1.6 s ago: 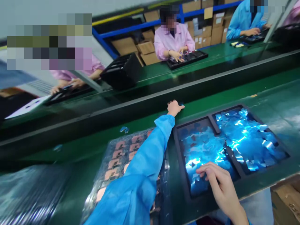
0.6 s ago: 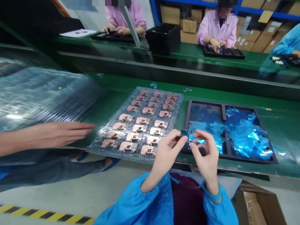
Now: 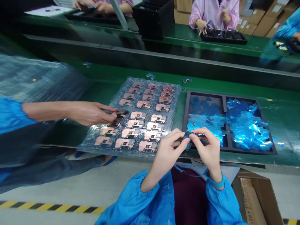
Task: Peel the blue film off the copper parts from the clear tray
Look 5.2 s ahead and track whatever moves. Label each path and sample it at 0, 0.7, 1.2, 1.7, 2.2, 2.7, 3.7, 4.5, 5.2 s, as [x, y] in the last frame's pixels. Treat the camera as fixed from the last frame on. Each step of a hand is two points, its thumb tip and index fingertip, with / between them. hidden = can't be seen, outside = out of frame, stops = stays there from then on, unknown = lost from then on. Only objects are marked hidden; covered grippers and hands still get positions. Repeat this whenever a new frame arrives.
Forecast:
copper part: [187, 137] [188, 136] [182, 131] [171, 124] [181, 132] [117, 123] [115, 115] hidden hidden
copper part: [150, 76] [150, 76] [150, 76] [150, 76] [150, 76] [150, 76] [150, 76] [177, 74] [206, 118]
blue film piece: hidden hidden [183, 138] [216, 129] hidden hidden hidden hidden hidden
left hand: [190, 138]/[191, 143] [187, 138]/[193, 136] [181, 130]/[186, 129] [171, 123]/[171, 120] [184, 131]/[178, 130] [118, 122]/[126, 115] [117, 122]/[125, 116] [179, 84]/[174, 74] [193, 109]/[195, 103]
right hand: [193, 133]/[190, 135] [194, 136]/[187, 134] [191, 143]/[183, 142] [212, 125]/[211, 122] [188, 132]/[185, 132] [193, 132]/[188, 127] [200, 130]/[195, 129] [204, 133]/[197, 132] [203, 127]/[204, 117]

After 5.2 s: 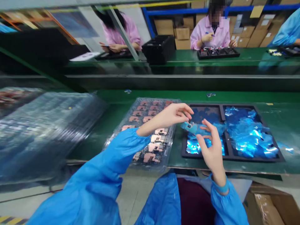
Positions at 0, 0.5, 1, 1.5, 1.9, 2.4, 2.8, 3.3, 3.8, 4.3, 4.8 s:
copper part: [192, 128] [187, 138] [189, 147] [186, 143] [186, 147] [180, 142] [167, 135] [176, 139] [175, 137] [99, 143] [115, 138]
blue film piece: hidden hidden hidden hidden hidden [186, 147] [213, 150] hidden hidden hidden hidden
left hand: [189, 120]/[191, 114] [191, 143]/[190, 147] [190, 147]/[192, 150] [189, 145]/[192, 142] [190, 146]/[195, 142] [185, 140]/[190, 137] [177, 133]/[177, 130] [184, 139]/[180, 138] [187, 135]/[183, 137] [120, 135]/[121, 128] [123, 134]/[125, 134]
right hand: [199, 136]/[200, 127] [196, 140]/[198, 134] [198, 141]/[195, 144] [199, 141]/[195, 136] [197, 144]/[193, 142] [193, 152]/[187, 153] [208, 141]/[205, 141] [186, 143]/[188, 139] [191, 139]/[192, 132] [194, 139]/[193, 136] [187, 153]/[185, 152]

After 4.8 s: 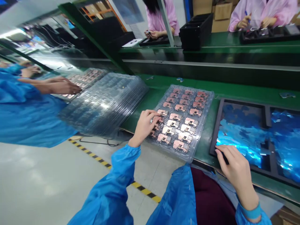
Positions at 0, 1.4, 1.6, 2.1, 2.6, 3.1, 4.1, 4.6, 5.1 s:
copper part: [287, 96] [283, 121] [259, 135] [242, 139] [243, 144] [241, 146] [224, 137] [217, 132] [218, 138]
blue film piece: hidden hidden hidden hidden hidden hidden [232, 149] [245, 137] hidden
left hand: [159, 117]/[160, 117] [286, 137]/[271, 127] [267, 143]/[255, 136] [238, 141]/[234, 138] [236, 144]/[236, 144] [234, 146]/[234, 145] [223, 134]/[224, 132] [217, 132]/[213, 124] [215, 137]/[212, 130]
right hand: [217, 151]/[215, 150] [272, 149]/[282, 138] [263, 144]/[269, 132] [247, 145]/[246, 146] [244, 143]/[242, 143] [248, 143]/[238, 143] [235, 159]/[231, 158] [250, 138]/[253, 130] [227, 141]/[222, 138]

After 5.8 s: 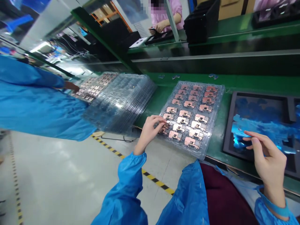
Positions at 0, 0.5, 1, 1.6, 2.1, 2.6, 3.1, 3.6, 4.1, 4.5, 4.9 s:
copper part: [213, 77] [213, 77] [230, 86] [265, 106] [267, 147] [258, 149] [255, 146] [248, 142] [226, 125] [228, 133] [162, 127]
blue film piece: hidden hidden hidden hidden hidden hidden hidden [242, 147] [273, 138] hidden hidden
left hand: [163, 123]/[165, 123] [178, 104]/[180, 106] unknown
right hand: [253, 140]/[245, 137] [251, 142]/[244, 139] [251, 142]/[243, 138] [265, 146]/[273, 134] [255, 145]/[251, 139] [253, 144]/[246, 142] [255, 146]/[253, 139] [251, 153]/[245, 151] [268, 137]/[268, 131] [233, 139]/[230, 138] [248, 139]/[240, 137]

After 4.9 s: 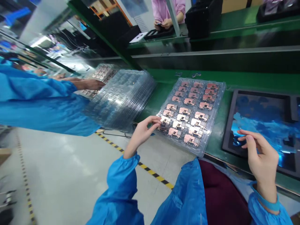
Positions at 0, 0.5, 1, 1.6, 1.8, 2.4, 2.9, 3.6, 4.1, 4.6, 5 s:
copper part: [197, 75] [197, 75] [204, 71] [267, 133] [263, 146] [256, 143] [254, 139] [231, 124] [237, 131] [241, 133] [241, 134]
blue film piece: hidden hidden hidden hidden hidden hidden [241, 143] [278, 141] hidden hidden hidden
left hand: [162, 123]/[162, 121] [165, 109]/[166, 110] [210, 74]/[206, 71] [247, 135]/[245, 130] [242, 143]/[244, 143] [240, 145]/[238, 137] [240, 142]/[233, 135] [223, 124]/[216, 120] [230, 130]/[221, 123] [235, 135]/[222, 128] [236, 137]/[222, 129]
right hand: [247, 137]/[240, 135] [245, 139]/[238, 137] [243, 139]/[236, 136] [251, 136]/[257, 131] [256, 143]/[250, 144] [249, 143]/[249, 134] [245, 146]/[242, 143] [273, 137]/[272, 131] [242, 138]/[245, 130] [245, 139]/[242, 134] [244, 139]/[241, 139]

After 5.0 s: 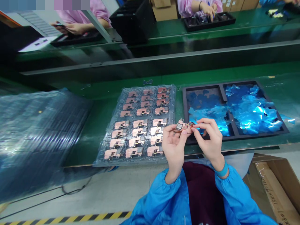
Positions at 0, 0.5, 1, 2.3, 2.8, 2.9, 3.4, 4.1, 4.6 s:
copper part: [185, 126] [186, 128] [186, 128] [130, 105] [139, 101] [141, 101] hidden hidden hidden
copper part: [148, 82] [148, 82] [148, 82] [148, 82] [148, 82] [148, 82] [162, 60] [190, 124] [192, 129]
left hand: [187, 129]/[177, 127] [187, 130]/[177, 128] [185, 130]/[175, 127] [134, 104]/[135, 101] unknown
right hand: [195, 128]/[194, 129] [194, 127]/[198, 129] [196, 125]/[194, 130] [191, 133]/[187, 138] [190, 133]/[186, 139] [190, 134]/[186, 140] [191, 133]/[186, 139] [192, 130]/[191, 131] [197, 126]/[193, 129]

